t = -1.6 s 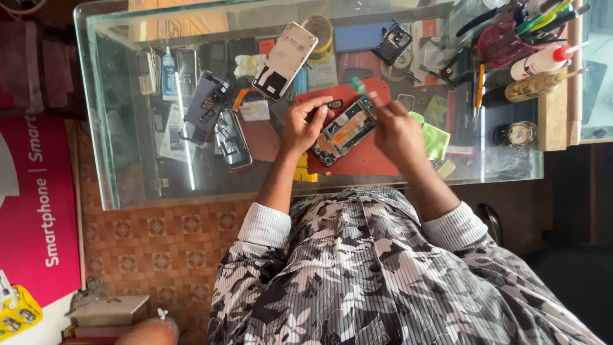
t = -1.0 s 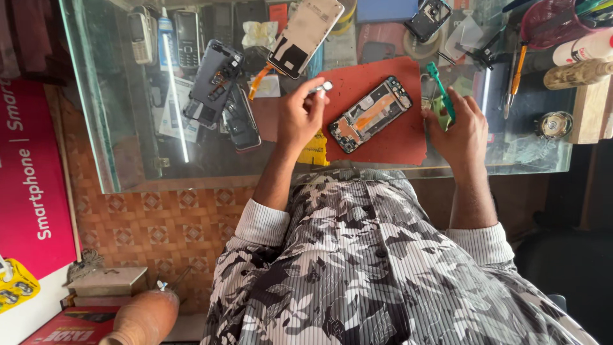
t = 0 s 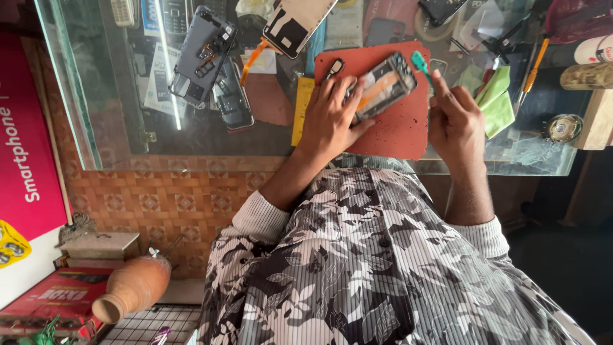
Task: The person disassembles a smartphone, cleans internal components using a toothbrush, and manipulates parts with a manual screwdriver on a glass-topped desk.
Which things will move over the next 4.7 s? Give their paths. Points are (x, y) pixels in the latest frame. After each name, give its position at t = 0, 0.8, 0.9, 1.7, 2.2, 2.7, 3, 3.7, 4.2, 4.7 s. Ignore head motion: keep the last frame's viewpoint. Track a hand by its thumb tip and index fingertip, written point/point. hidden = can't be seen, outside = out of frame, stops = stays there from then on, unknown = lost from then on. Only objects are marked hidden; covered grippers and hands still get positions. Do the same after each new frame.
green toothbrush: (428, 77) (430, 68) (431, 68) (427, 70) (429, 72) (433, 77) (432, 76) (435, 74) (436, 76) (458, 72)
opened phone chassis with orange ribbon: (380, 88) (366, 79) stops
grey phone back cover: (202, 57) (202, 57) (202, 57) (202, 57) (202, 57) (202, 57) (201, 67) (238, 86) (224, 87) (212, 87)
black camera lens bracket: (223, 37) (223, 37) (223, 37) (223, 37) hidden hidden hidden (253, 74) stops
left hand: (371, 123)/(361, 78) (357, 260)/(289, 255) (354, 276)/(286, 274) (353, 277)/(290, 293) (286, 204)/(219, 214) (216, 68)/(168, 40) (220, 83)/(175, 47) (238, 96)/(224, 97) (225, 94)/(219, 106) (205, 91)/(201, 110)
right hand: (438, 102)/(434, 72) (439, 97)/(440, 69) (439, 95)/(440, 69) (440, 96)/(439, 70) (442, 96)/(443, 70) (448, 97)/(449, 72) (446, 95)/(448, 70) (447, 96)/(449, 72) (448, 97)/(449, 74) (461, 96)/(470, 66)

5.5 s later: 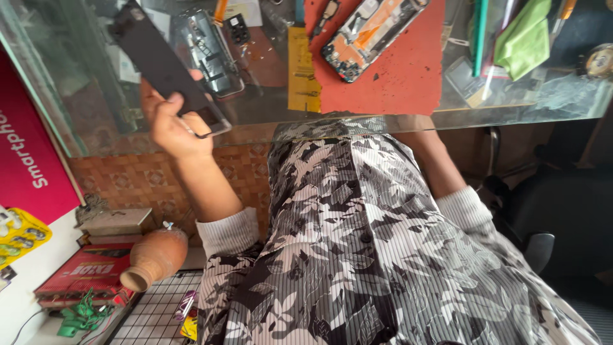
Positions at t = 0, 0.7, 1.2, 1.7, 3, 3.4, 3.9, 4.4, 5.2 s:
grey phone back cover: (169, 69) (253, 43) (327, 33) (306, 56) (263, 58) (260, 60) stops
blue rotary tool with metal tip: hidden hidden (404, 125) (468, 179) (378, 120) stops
left hand: (176, 101)/(156, 61) (256, 98)/(240, 51) (310, 88)/(306, 30) (322, 99)/(333, 45) (342, 73)/(345, 50) stops
right hand: (392, 110)/(386, 96) (366, 61)/(371, 55) (408, 119)/(404, 111) (472, 187)/(453, 167) (369, 135)/(387, 100) stops

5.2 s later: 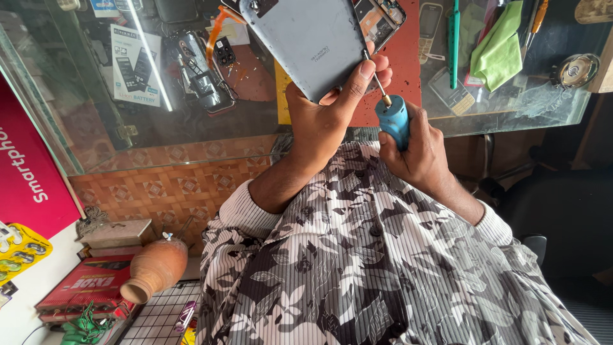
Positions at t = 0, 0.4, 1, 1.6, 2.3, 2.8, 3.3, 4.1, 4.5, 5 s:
grey phone back cover: (306, 40) (319, 40) (321, 46) (325, 46) (325, 53) (329, 46) (321, 44) stops
left hand: (366, 67)/(367, 49) (358, 67)/(367, 48) (356, 73)/(368, 51) (357, 73)/(367, 50) (359, 72)/(362, 37) (357, 68)/(370, 47) (364, 66)/(370, 54) (364, 62)/(367, 48) stops

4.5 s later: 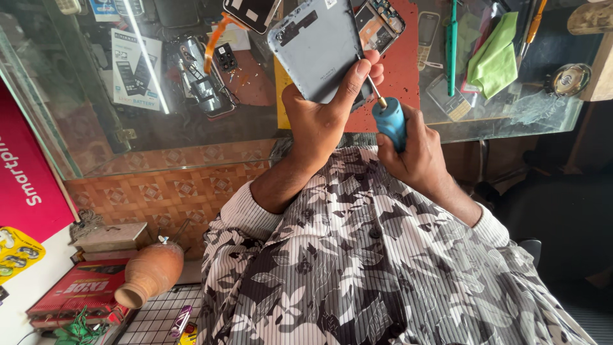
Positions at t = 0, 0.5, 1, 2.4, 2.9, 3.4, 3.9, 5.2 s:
grey phone back cover: (318, 50) (319, 50) (316, 50) (317, 48) (316, 48) (317, 49) (322, 49) (335, 48)
right hand: (381, 136)/(397, 105) (383, 136)/(401, 103) (383, 134)/(404, 103) (383, 135)/(400, 102) (383, 135)/(399, 103) (382, 135)/(398, 102) (381, 133)/(401, 101) (388, 131)/(384, 118)

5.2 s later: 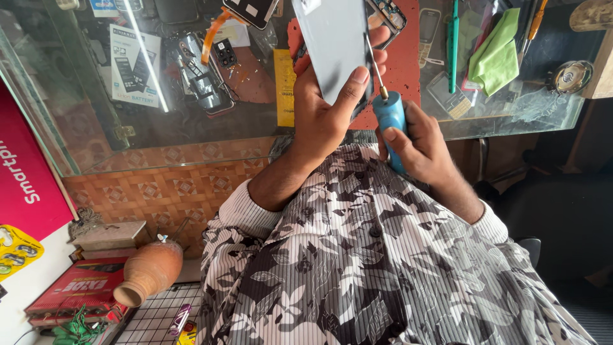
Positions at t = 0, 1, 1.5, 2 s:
grey phone back cover: (334, 46) (326, 51) (328, 49) (350, 53)
left hand: (362, 70)/(370, 45) (357, 67)/(367, 53) (369, 68)/(369, 55) (389, 85)/(384, 73)

